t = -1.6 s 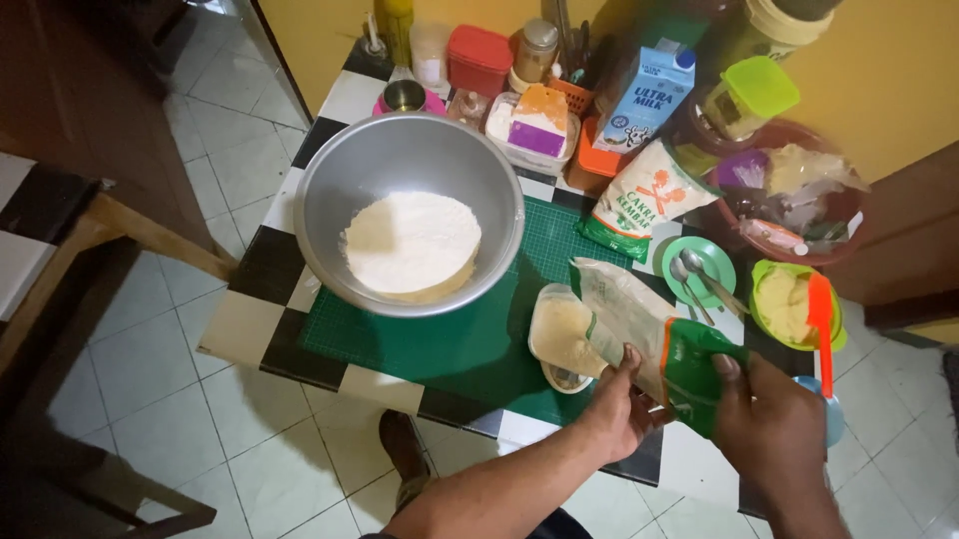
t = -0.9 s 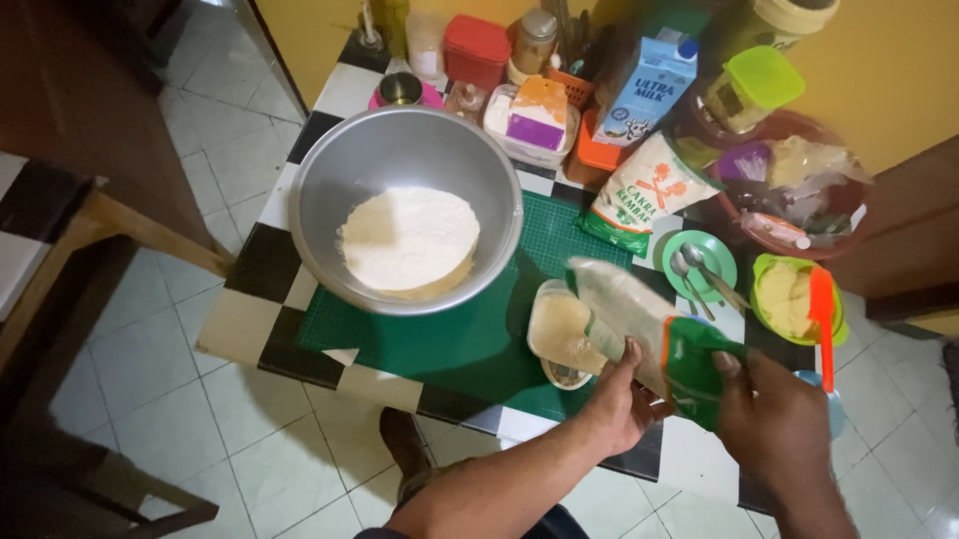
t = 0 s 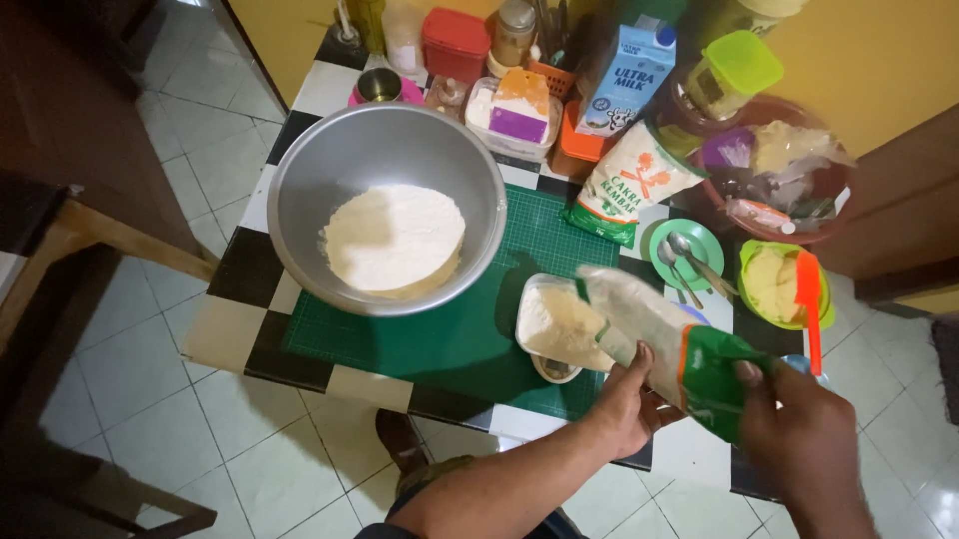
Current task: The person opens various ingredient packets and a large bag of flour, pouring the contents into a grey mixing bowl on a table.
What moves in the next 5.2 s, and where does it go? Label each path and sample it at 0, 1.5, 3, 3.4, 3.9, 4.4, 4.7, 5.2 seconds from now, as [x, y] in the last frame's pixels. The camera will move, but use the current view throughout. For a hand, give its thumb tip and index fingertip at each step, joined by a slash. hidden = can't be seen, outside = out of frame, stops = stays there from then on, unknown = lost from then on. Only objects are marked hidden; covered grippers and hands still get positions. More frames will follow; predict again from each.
emptied green and white flour bag: [665, 347] [654, 341] [657, 339] [670, 331] [683, 339] [686, 357] [679, 364] [673, 330]
left hand: [643, 341]/[664, 343] [630, 337]/[656, 338] [623, 334]/[650, 333] [623, 330]/[645, 336] [629, 344]/[623, 325] [626, 341]/[618, 326] [608, 291]/[600, 290] [617, 261]/[620, 256]
right hand: [748, 372]/[754, 371] [738, 357]/[755, 393] [741, 355]/[756, 400] [757, 351]/[766, 398] [791, 370]/[792, 423] [717, 415]/[707, 405] [730, 420]/[717, 397] [723, 390]/[706, 370]

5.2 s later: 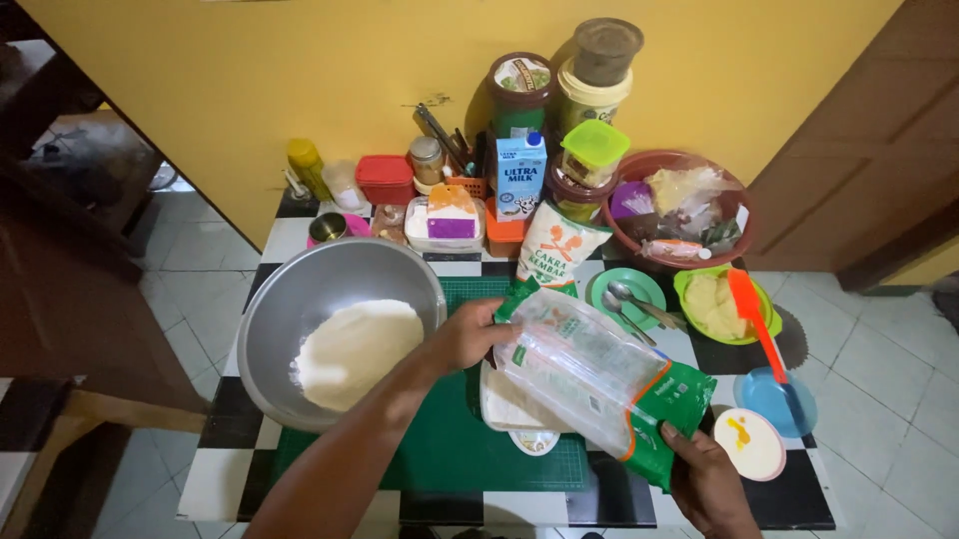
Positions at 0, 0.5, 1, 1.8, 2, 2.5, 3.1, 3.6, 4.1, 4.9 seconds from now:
emptied green and white flour bag: [596, 377] [559, 373] [545, 386] [507, 458] [515, 487] [516, 427] [478, 414] [484, 424] [502, 445] [528, 435]
left hand: [522, 329]/[530, 323] [455, 304]/[477, 332] [460, 364]/[473, 349] [417, 429]/[441, 448] [450, 464]/[469, 472] [507, 434]/[513, 404] [456, 368]/[453, 360] [457, 342]/[448, 362] [444, 320]/[463, 364] [477, 363]/[458, 350]
right hand: [663, 423]/[647, 407] [676, 396]/[646, 386] [619, 411]/[616, 385] [594, 466]/[559, 457] [547, 505]/[513, 481] [539, 450]/[529, 471] [526, 474]/[505, 410] [511, 457]/[533, 470] [578, 428]/[564, 466] [576, 433]/[578, 368]

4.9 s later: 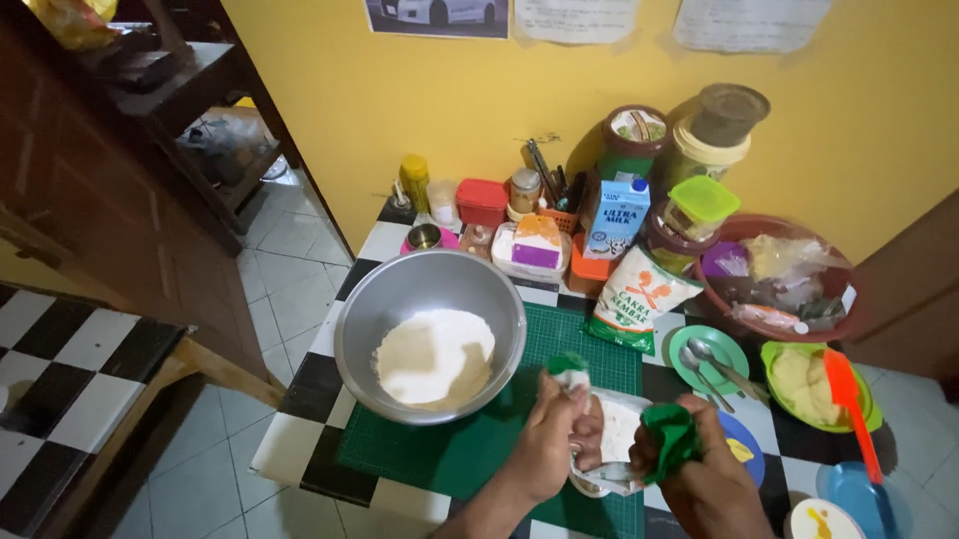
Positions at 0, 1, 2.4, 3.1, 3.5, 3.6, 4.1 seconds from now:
emptied green and white flour bag: [614, 467] [610, 464] [617, 453] [619, 438] [603, 439] [605, 459] [607, 454]
left hand: [576, 385]/[547, 372] [610, 463]/[632, 424] [627, 415]/[616, 440] [620, 453]/[621, 412] [605, 407]/[612, 380] [606, 422]/[620, 385] [603, 418]/[606, 433]
right hand: [667, 476]/[677, 412] [616, 467]/[619, 465] [641, 477]/[621, 414] [616, 459]/[605, 416] [617, 464]/[604, 405] [622, 484]/[596, 421] [605, 466]/[590, 434]

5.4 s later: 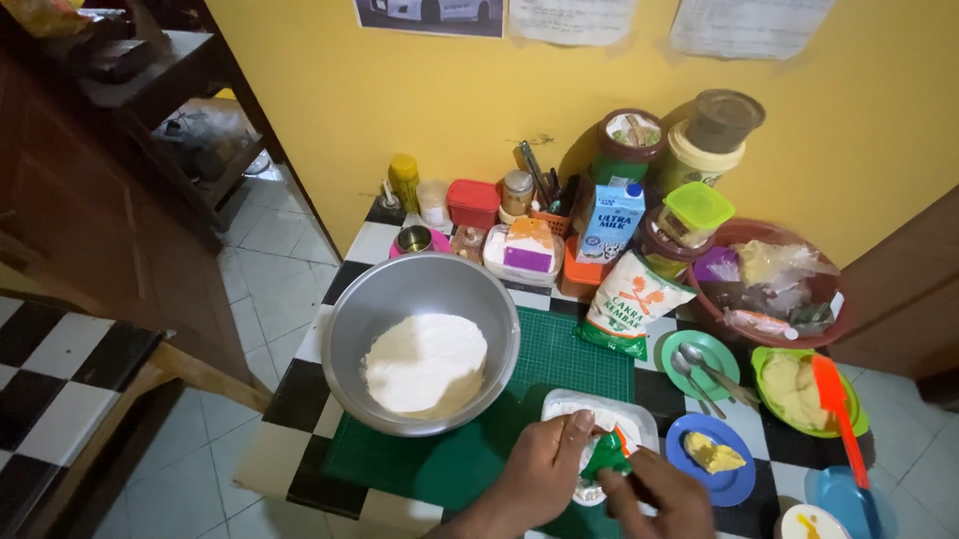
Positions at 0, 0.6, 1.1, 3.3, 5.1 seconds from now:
emptied green and white flour bag: [602, 455] [592, 476] [578, 491] hidden hidden
left hand: [585, 416]/[603, 441] [585, 487]/[566, 499] [561, 512]/[541, 515] unknown
right hand: [601, 474]/[608, 488] [612, 481]/[587, 445] [604, 486]/[579, 480] unknown

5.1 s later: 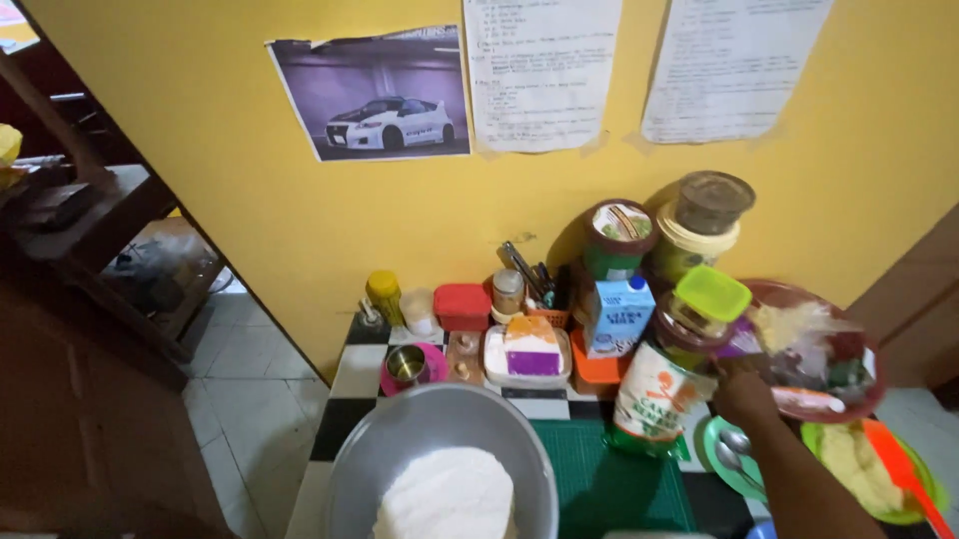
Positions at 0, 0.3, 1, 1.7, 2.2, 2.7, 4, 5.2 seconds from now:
full Cakra Kembar flour bag: [656, 398] [652, 400] [583, 401] [581, 425] hidden hidden outside outside
black-handled scissors: [542, 281] [542, 281] [542, 281] [542, 281] [532, 279] [527, 249] outside outside
right hand: [709, 379]/[720, 378] [714, 387]/[711, 391] [631, 386]/[630, 395] [603, 370]/[609, 381] [534, 290]/[543, 270] [530, 248]/[541, 246] outside outside

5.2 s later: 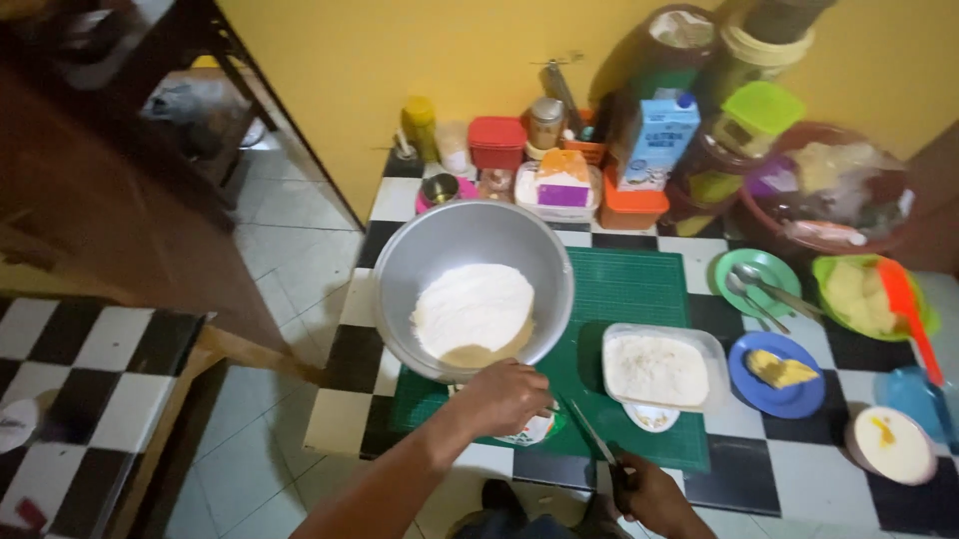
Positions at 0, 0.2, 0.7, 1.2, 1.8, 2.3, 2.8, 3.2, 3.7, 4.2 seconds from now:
black-handled scissors: [610, 460] [639, 467] [617, 446] [605, 437] [597, 428] [589, 419] [586, 421] [577, 415] [568, 419] [619, 436]
left hand: [542, 412]/[550, 412] [546, 421]/[553, 420] [560, 415]/[563, 417] [561, 409]/[568, 411] [559, 414]/[570, 382] [506, 389]/[506, 386] [511, 392]/[512, 385] [519, 398]/[509, 395] [526, 403]/[525, 401] [516, 410]/[511, 408]
right hand: [621, 493]/[609, 477] [631, 511]/[642, 474] [625, 485]/[620, 435] [613, 471]/[599, 427] [605, 460]/[595, 420] [594, 455]/[590, 416] [588, 455]/[585, 417] [579, 450]/[579, 413] [570, 450]/[570, 416] [616, 472]/[626, 437]

